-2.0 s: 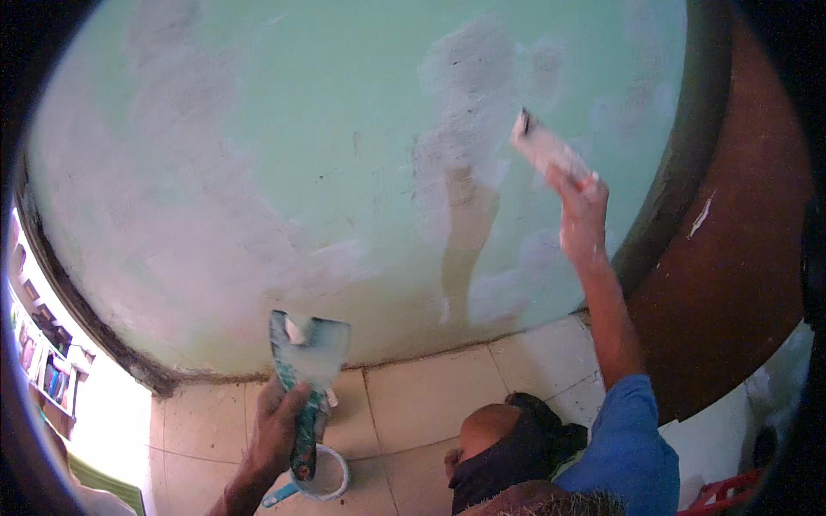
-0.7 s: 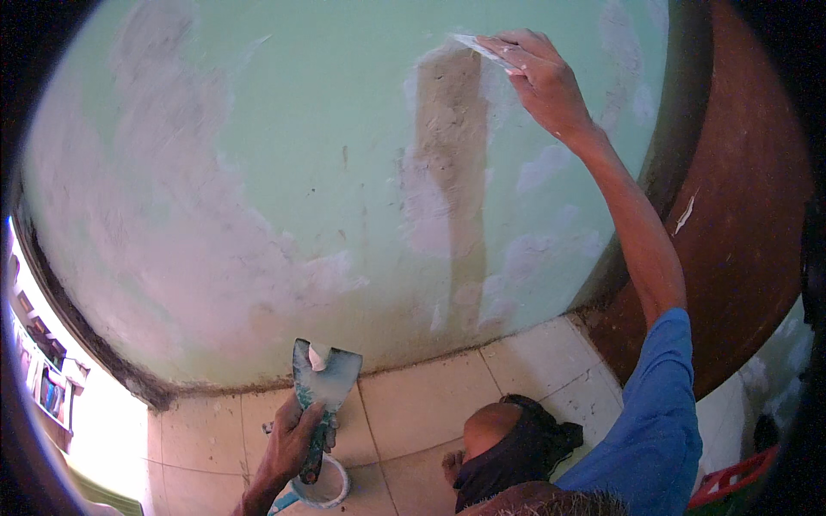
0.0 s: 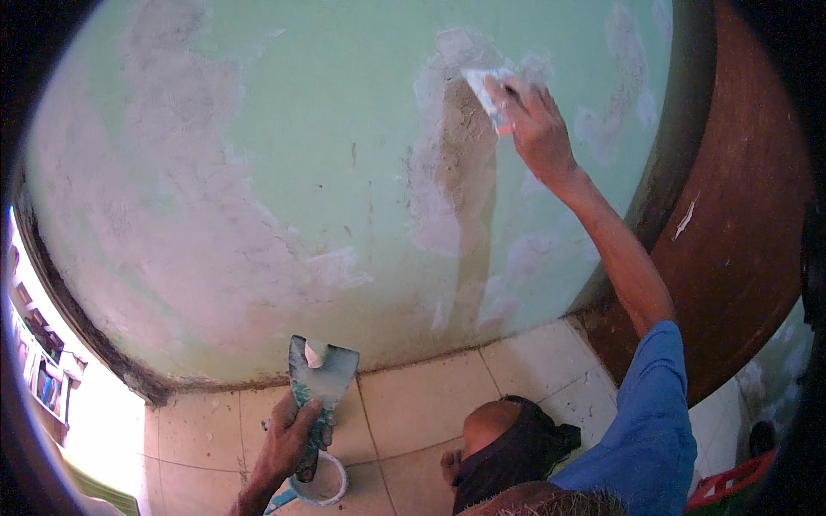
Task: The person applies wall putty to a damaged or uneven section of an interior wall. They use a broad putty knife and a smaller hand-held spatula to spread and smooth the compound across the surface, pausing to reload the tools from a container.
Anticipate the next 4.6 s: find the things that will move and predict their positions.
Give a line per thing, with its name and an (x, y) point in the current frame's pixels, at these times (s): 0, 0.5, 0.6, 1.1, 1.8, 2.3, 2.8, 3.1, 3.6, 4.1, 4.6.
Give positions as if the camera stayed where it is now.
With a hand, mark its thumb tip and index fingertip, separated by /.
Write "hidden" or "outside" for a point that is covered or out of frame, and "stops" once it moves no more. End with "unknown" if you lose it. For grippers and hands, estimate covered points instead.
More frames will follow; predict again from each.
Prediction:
broad putty knife with teal handle: (319, 393) (319, 394) (321, 393) (320, 393) (319, 393) (316, 396) (316, 395) (316, 390) (304, 385) (300, 386) (292, 388)
putty-covered rectangular spatula with orange edge: (494, 98) (462, 99) (472, 119) (461, 56) (494, 109) (484, 104) (362, 359) (384, 363) (481, 173) (517, 192) (442, 214)
left hand: (317, 404)/(323, 402) (317, 404)/(323, 403) (318, 404)/(324, 404) (318, 403)/(323, 402) (319, 402)/(324, 402) (315, 404)/(322, 404) (318, 396)/(327, 397) (311, 397)/(319, 396) (300, 390)/(305, 391) (298, 391)/(303, 394) (292, 393)/(297, 396)
right hand: (506, 110)/(486, 76) (477, 118)/(456, 89) (488, 136)/(466, 109) (477, 76)/(455, 40) (506, 131)/(496, 89) (489, 124)/(482, 86) (390, 384)/(353, 351) (405, 368)/(371, 358) (495, 182)/(473, 162) (522, 201)/(515, 169) (442, 237)/(438, 194)

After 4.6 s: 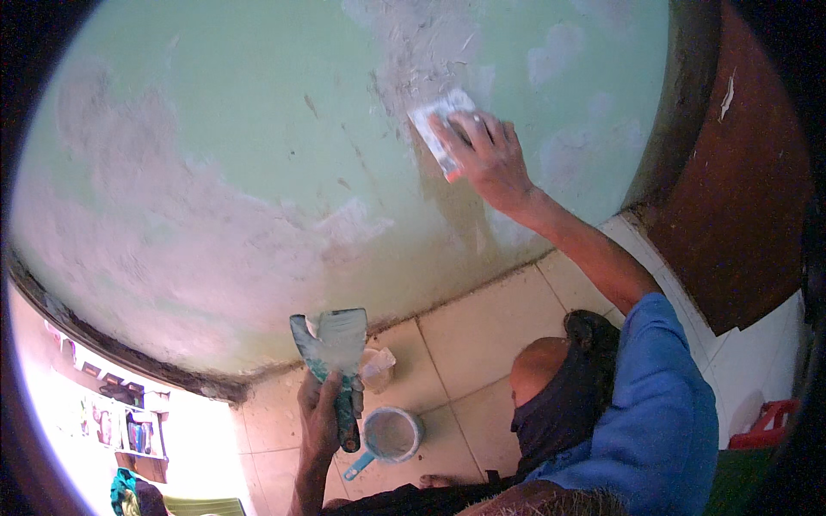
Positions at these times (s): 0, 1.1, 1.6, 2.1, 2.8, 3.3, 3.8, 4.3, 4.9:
putty-covered rectangular spatula with orange edge: (448, 133) (527, 45) (436, 40) (471, 69) (514, 70) (446, 74) (482, 83) (476, 83) (516, 45)
right hand: (458, 157)/(434, 112) (545, 56)/(516, 25) (433, 71)/(426, 19) (482, 92)/(462, 46) (531, 74)/(505, 50) (455, 99)/(436, 55) (501, 86)/(475, 54) (492, 85)/(461, 59) (525, 52)/(512, 4)

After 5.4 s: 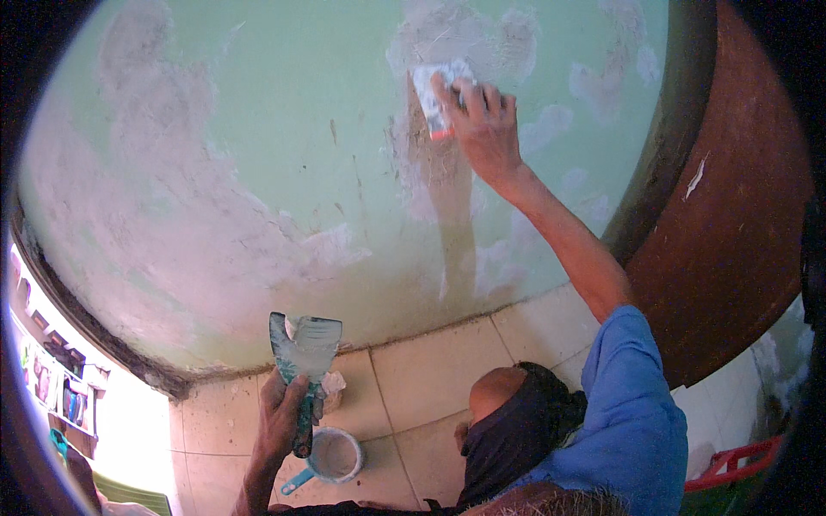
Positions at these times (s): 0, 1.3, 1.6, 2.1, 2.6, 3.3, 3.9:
putty-covered rectangular spatula with orange edge: (444, 98) (515, 89) (530, 91) (512, 76) (376, 329) (529, 95) (573, 60)
left hand: (303, 376)/(309, 374) (301, 376)/(306, 375) (304, 374)/(309, 374) (304, 375)/(309, 373) (322, 378)/(333, 375) (299, 368)/(305, 366) (301, 368)/(310, 366)
right hand: (457, 113)/(445, 78) (525, 102)/(504, 75) (539, 103)/(528, 67) (520, 93)/(510, 56) (405, 357)/(367, 308) (543, 118)/(515, 90) (566, 79)/(568, 45)

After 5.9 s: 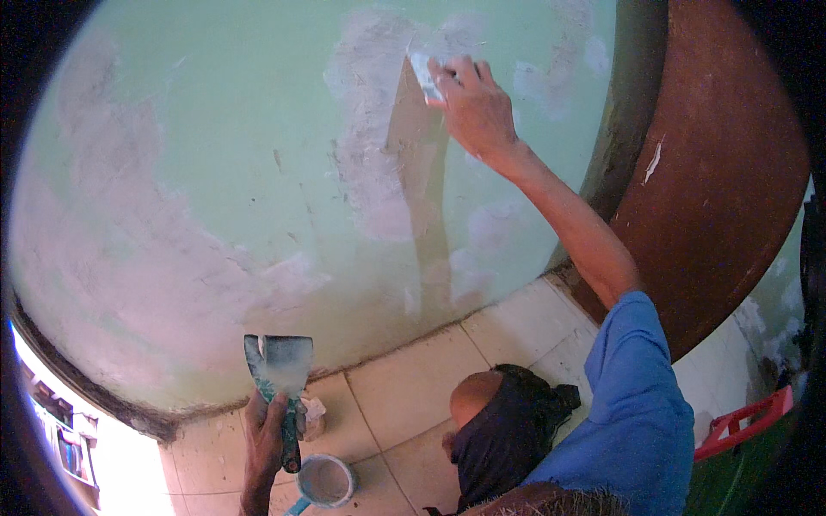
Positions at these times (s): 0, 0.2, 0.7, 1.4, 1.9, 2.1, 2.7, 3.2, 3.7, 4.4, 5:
putty-covered rectangular spatula with orange edge: (431, 77) (513, 48) (465, 29) (481, 114) (437, 110) (467, 48) (491, 33) (509, 26) (503, 30) (399, 171) (464, 157)
right hand: (446, 87)/(439, 63) (512, 59)/(505, 37) (471, 53)/(460, 23) (501, 124)/(484, 88) (451, 122)/(430, 94) (484, 65)/(454, 36) (516, 55)/(495, 25) (538, 45)/(515, 21) (523, 45)/(505, 23) (417, 182)/(390, 168) (469, 176)/(468, 141)

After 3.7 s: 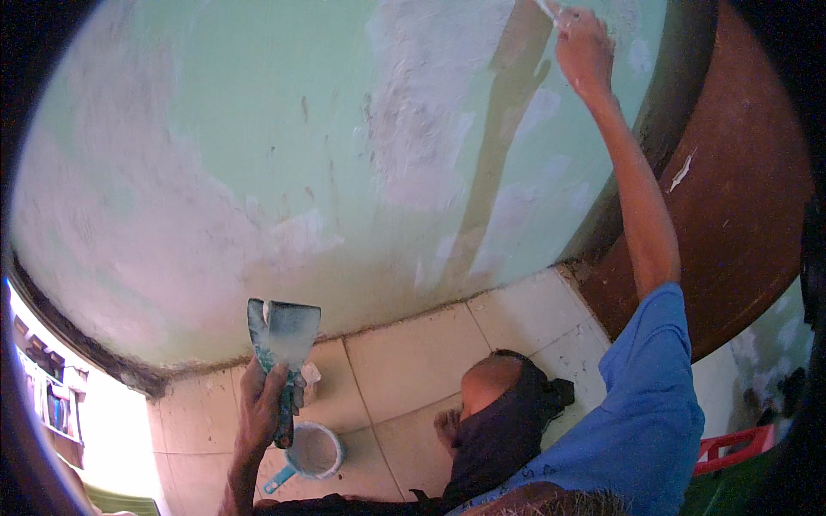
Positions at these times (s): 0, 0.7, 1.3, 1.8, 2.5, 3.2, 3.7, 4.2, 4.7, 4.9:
broad putty knife with teal handle: (284, 357) (277, 365) (276, 364) (267, 368) (269, 365) (283, 376) (267, 360) (289, 384) (283, 377) (272, 366)
putty-covered rectangular spatula with orange edge: (551, 12) (427, 138) (494, 133) (431, 120) (486, 120) (297, 317) (369, 321) (351, 310) (320, 329) (373, 323)
left hand: (280, 363)/(288, 362) (277, 368)/(282, 370) (276, 370)/(284, 376) (268, 378)/(274, 378) (271, 373)/(278, 375) (281, 374)/(290, 374) (268, 373)/(275, 371) (280, 394)/(292, 389) (287, 385)/(290, 382) (268, 378)/(271, 374)
right hand: (570, 30)/(555, 5) (444, 152)/(418, 133) (496, 152)/(501, 117) (423, 135)/(427, 99) (469, 138)/(486, 107) (328, 360)/(281, 313) (383, 347)/(360, 320) (377, 334)/(342, 310) (345, 343)/(309, 336) (387, 327)/(356, 322)

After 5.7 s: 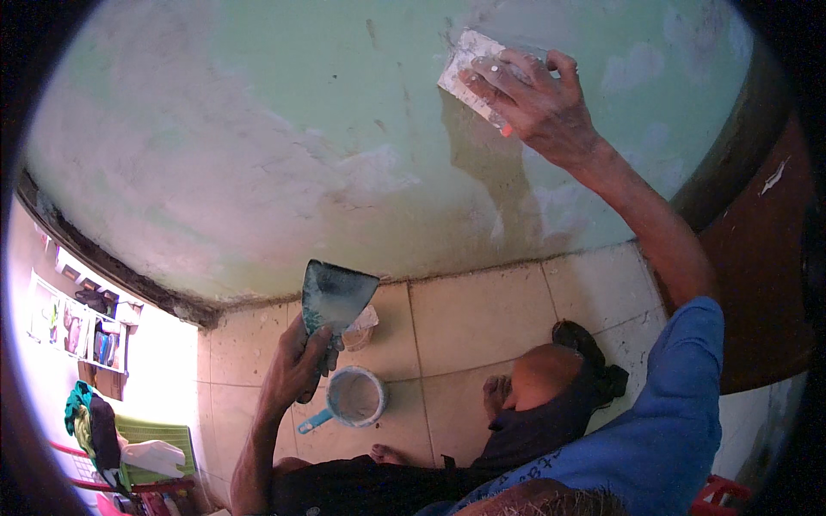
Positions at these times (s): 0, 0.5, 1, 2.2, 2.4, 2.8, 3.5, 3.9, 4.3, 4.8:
broad putty knife with teal handle: (328, 316) (325, 317) (326, 317) (326, 317) (329, 314) (351, 329) (358, 319) (356, 311) (363, 309) (361, 305)
putty-covered rectangular spatula with orange edge: (485, 81) (553, 93) (618, 138) (575, 85) (546, 127) (471, 216) (451, 272) (537, 149) (513, 17) (521, 13)
left hand: (324, 328)/(329, 327) (323, 325)/(326, 327) (321, 325)/(328, 325) (322, 331)/(325, 329) (325, 326)/(330, 326) (340, 333)/(353, 340) (367, 339)/(362, 302) (351, 339)/(353, 301) stops
right hand: (501, 105)/(465, 76) (570, 110)/(545, 88) (630, 152)/(621, 127) (572, 113)/(569, 75) (545, 148)/(537, 112) (497, 216)/(478, 208) (475, 277)/(474, 273) (552, 184)/(543, 169) (537, 30)/(494, 10) (556, 39)/(510, 15)

